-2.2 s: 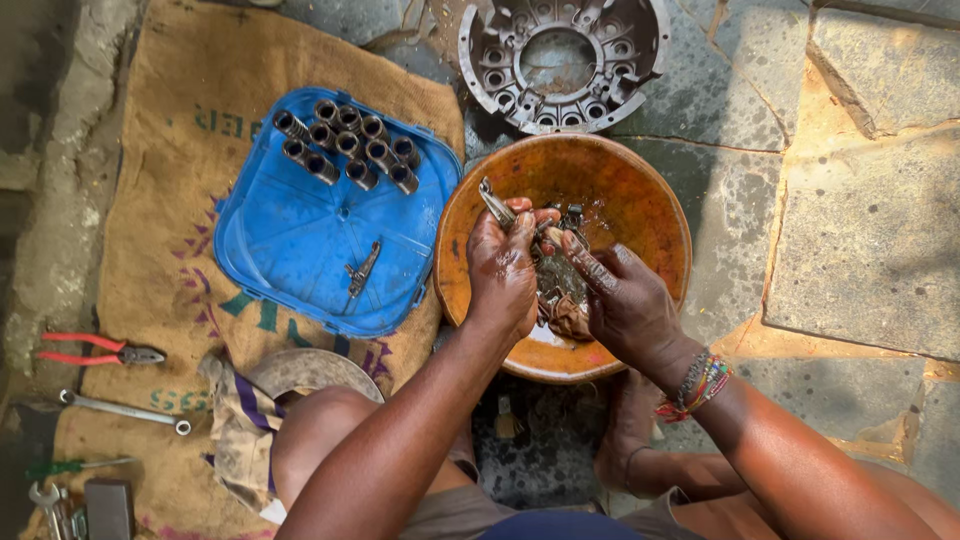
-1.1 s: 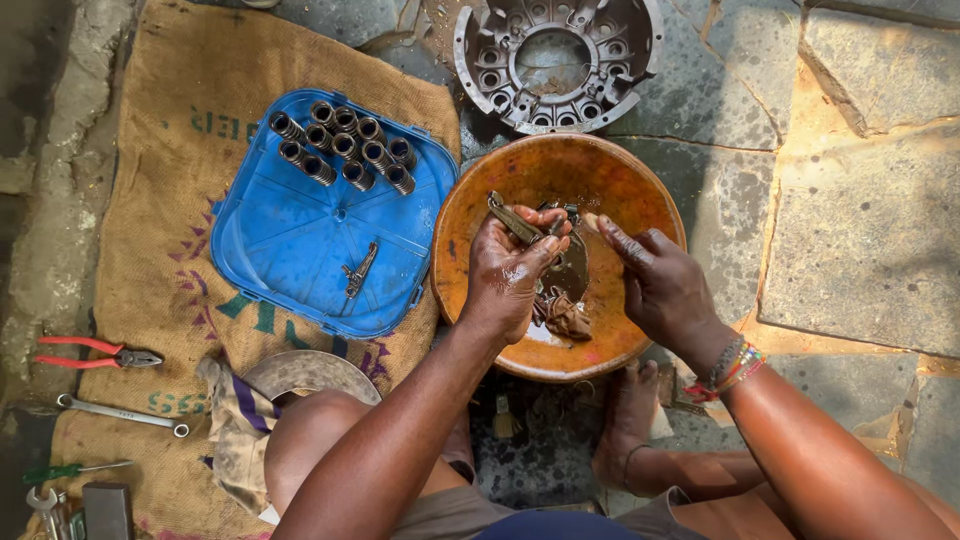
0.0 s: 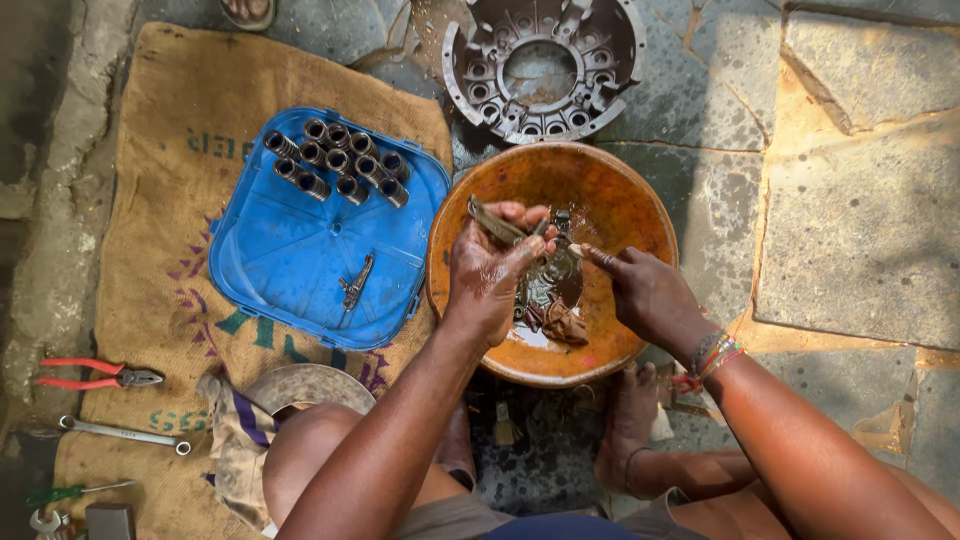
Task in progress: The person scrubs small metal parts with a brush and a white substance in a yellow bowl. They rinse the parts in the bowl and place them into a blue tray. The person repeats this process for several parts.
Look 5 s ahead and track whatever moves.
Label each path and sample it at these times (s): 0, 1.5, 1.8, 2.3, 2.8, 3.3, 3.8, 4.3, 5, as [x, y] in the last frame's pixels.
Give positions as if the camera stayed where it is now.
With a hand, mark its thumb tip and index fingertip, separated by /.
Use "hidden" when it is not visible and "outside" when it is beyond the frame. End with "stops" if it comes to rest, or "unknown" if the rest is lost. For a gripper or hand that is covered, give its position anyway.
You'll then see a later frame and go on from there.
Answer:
metal clutch release lever: [504, 229] [565, 259] [572, 267] [568, 263] [566, 267] [544, 266] [522, 232] [528, 242] [557, 269]
small cream toothbrush: [588, 253] [594, 240] [587, 248] [613, 243] [588, 245] [599, 258] [599, 238] stops
left hand: [537, 244]/[516, 219] [560, 256]/[571, 240] [560, 257]/[572, 241] [560, 256]/[572, 234] [553, 256]/[571, 237] [544, 250]/[563, 230] [533, 264]/[526, 235] [523, 252]/[523, 225] [554, 265]/[568, 248]
right hand: [614, 280]/[584, 247] [615, 253]/[584, 228] [603, 251]/[602, 240] [612, 247]/[615, 241] [597, 255]/[599, 248] [601, 255]/[605, 252] [602, 245]/[604, 237] [593, 251]/[584, 242] [596, 250]/[603, 246]

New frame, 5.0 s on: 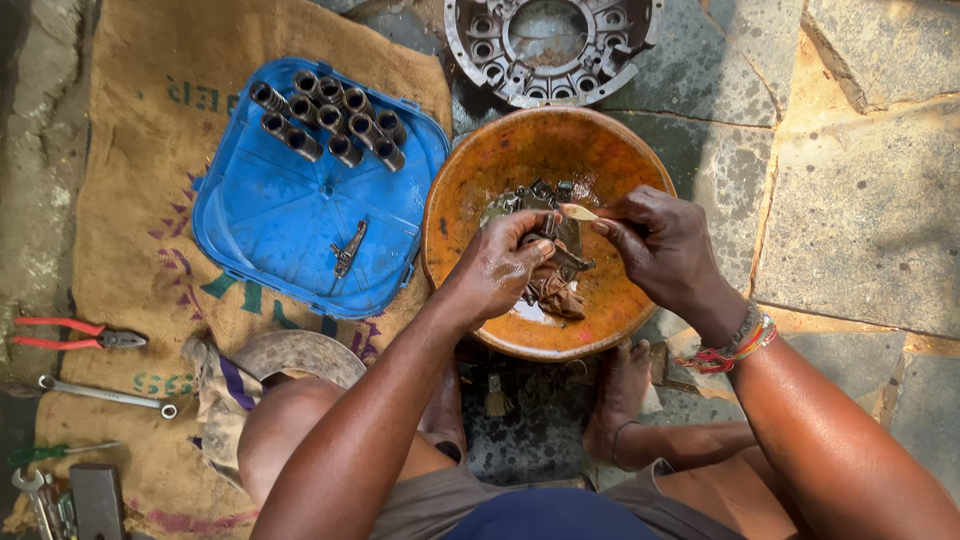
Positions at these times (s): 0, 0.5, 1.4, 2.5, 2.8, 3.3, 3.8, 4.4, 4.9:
metal clutch release lever: [555, 246] [554, 262] [537, 241] [548, 275] [541, 269] [542, 271] [543, 274] [534, 266] [552, 280]
small cream toothbrush: [594, 218] [580, 235] [610, 251] [602, 238] [594, 239] [579, 238] [595, 242] [594, 238] [586, 247]
left hand: [552, 241]/[568, 223] [554, 243]/[568, 228] [544, 242]/[541, 228] [556, 255]/[564, 239] [551, 247]/[567, 237] [548, 252]/[570, 241] [547, 252]/[574, 231] [539, 251]/[560, 221] [554, 257]/[566, 234]
right hand: [597, 227]/[604, 222] [585, 232]/[592, 229] [618, 259]/[616, 259] [608, 237]/[604, 233] [604, 236]/[598, 232] [597, 249]/[590, 242] [605, 242]/[602, 239] [606, 249]/[604, 244] [596, 247]/[590, 241]

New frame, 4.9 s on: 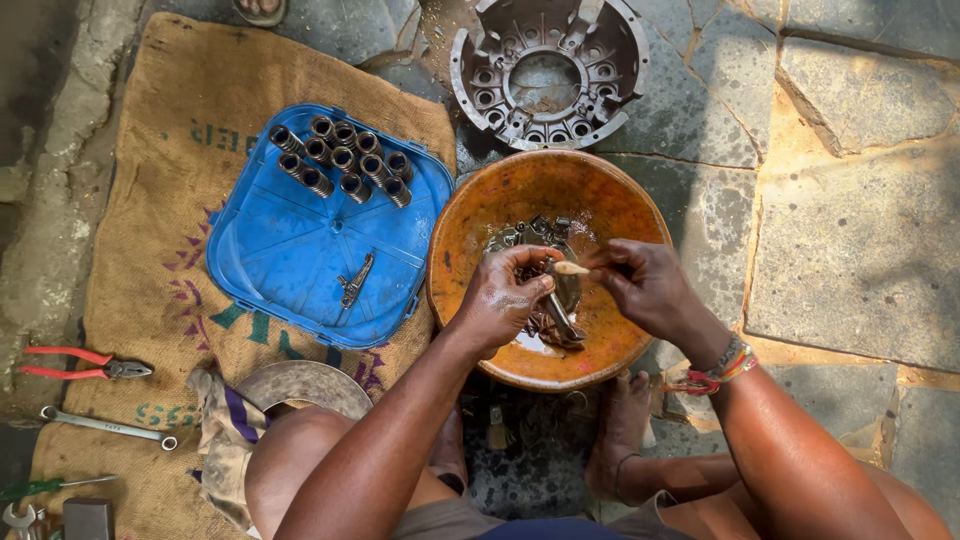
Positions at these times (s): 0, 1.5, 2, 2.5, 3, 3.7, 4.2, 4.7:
metal clutch release lever: [554, 303] [558, 304] [538, 294] [532, 294] [557, 279] [528, 278] [544, 274] [544, 265]
small cream toothbrush: [585, 272] [589, 264] [602, 255] [591, 253] [579, 271] [573, 272] [587, 275] [579, 260]
left hand: [555, 281]/[565, 259] [556, 278]/[561, 254] [546, 262]/[560, 242] [543, 268]/[558, 253] [560, 293]/[572, 260] [525, 281]/[528, 244] [539, 287]/[553, 257] [545, 275]/[566, 241]
right hand: [594, 271]/[588, 266] [603, 270]/[600, 265] [611, 254]/[612, 254] [600, 260]/[595, 255] [602, 277]/[594, 271] [570, 280]/[573, 274] [598, 275]/[593, 273] [595, 265]/[597, 262]

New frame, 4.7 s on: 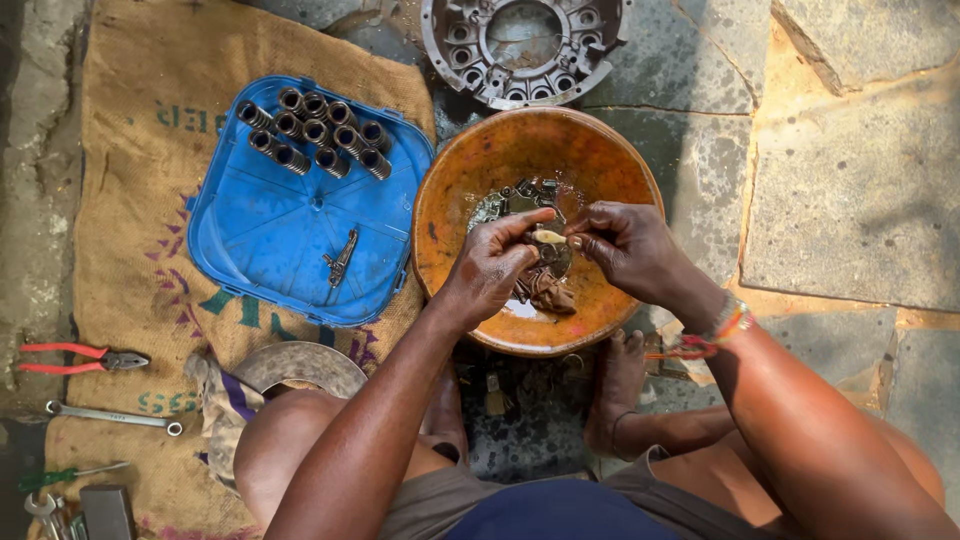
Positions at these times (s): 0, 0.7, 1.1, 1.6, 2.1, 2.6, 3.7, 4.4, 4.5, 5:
metal clutch release lever: [528, 247] [523, 250] [527, 246] [521, 254] [516, 259] [515, 252] [502, 260] [491, 260] [498, 263] [508, 253]
small cream toothbrush: [564, 240] [568, 231] [568, 228] [549, 223] [558, 250] [557, 222] [578, 237] [543, 229] [545, 220] [547, 256]
left hand: [529, 258]/[550, 222] [554, 269]/[552, 204] [532, 252]/[553, 202] [516, 234]/[544, 193] [503, 227]/[538, 195] [518, 228]/[525, 197] [488, 220]/[504, 211] [486, 225]/[484, 202] [488, 221]/[485, 199] [488, 213]/[487, 201]
right hand: [580, 244]/[582, 241] [578, 233]/[575, 232] [575, 232]/[573, 229] [561, 230]/[563, 228] [567, 248]/[567, 243] [567, 228]/[569, 220] [588, 240]/[594, 241] [552, 237]/[552, 239] [554, 227]/[554, 224] [559, 260]/[560, 256]

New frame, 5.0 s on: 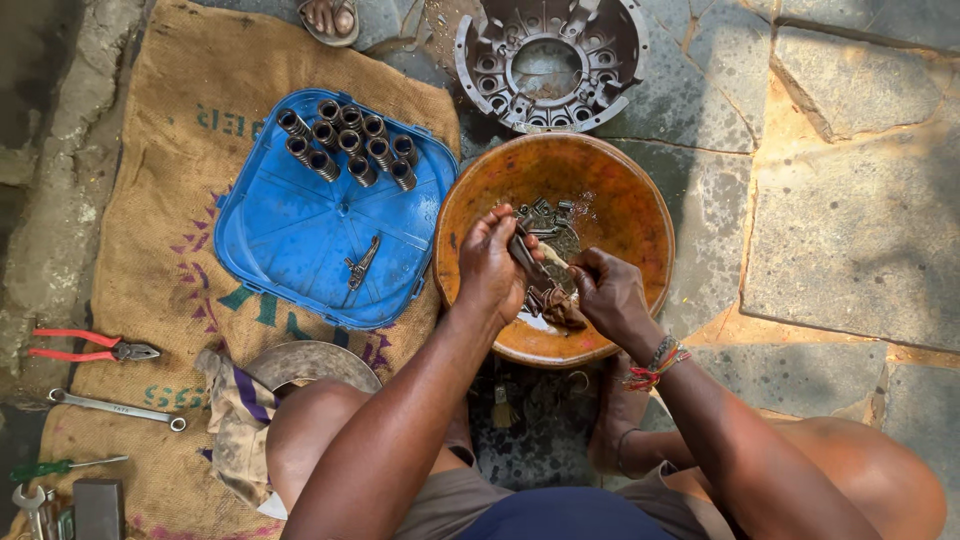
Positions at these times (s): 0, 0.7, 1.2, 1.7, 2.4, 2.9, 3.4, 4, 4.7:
metal clutch release lever: [526, 260] [532, 248] [525, 248] [524, 250] [531, 221] [537, 217] [540, 235] [551, 230] [542, 241]
small cream toothbrush: [564, 264] [562, 233] [584, 250] [574, 245] [565, 236] [568, 222] [553, 209] [590, 222] [573, 240]
left hand: [511, 221]/[509, 211] [517, 207]/[518, 194] [518, 209]/[513, 190] [528, 215]/[517, 195] [542, 226]/[540, 194] [555, 225]/[547, 206] [549, 250]/[556, 232] [562, 236]/[559, 222] [528, 211]/[526, 211]
right hand: [575, 268]/[575, 265] [569, 241]/[570, 241] [586, 253]/[590, 259] [582, 258]/[583, 260] [574, 247]/[574, 248] [595, 253]/[573, 207] [592, 237]/[565, 204] [607, 245]/[585, 208] [583, 249]/[578, 240]

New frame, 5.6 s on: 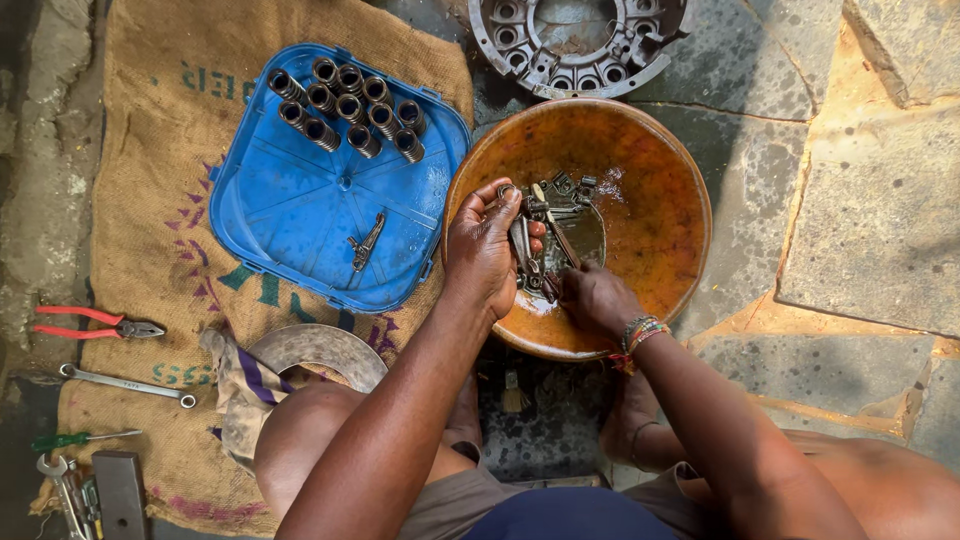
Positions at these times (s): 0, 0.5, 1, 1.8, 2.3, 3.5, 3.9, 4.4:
metal clutch release lever: [519, 237] [516, 240] [518, 242] [557, 239] [562, 233] [563, 214] [570, 206] [571, 192]
small cream toothbrush: [558, 231] [573, 249] stops
wet brown rag: [573, 300] [557, 288] [571, 280] [594, 244] [610, 282] [618, 213] stops
left hand: [514, 193]/[511, 182] [514, 203]/[504, 185] [523, 208]/[517, 193] [559, 190]/[562, 183] [563, 186]/[564, 178] [567, 225]/[580, 181] [578, 195]/[564, 213] [573, 203]/[578, 202]
right hand: [566, 296]/[564, 274] [564, 276]/[552, 257] [573, 282]/[564, 269] [582, 220]/[583, 214] [593, 212]/[604, 214] [609, 163]/[598, 198] [595, 191]/[592, 209] [616, 174]/[590, 183]

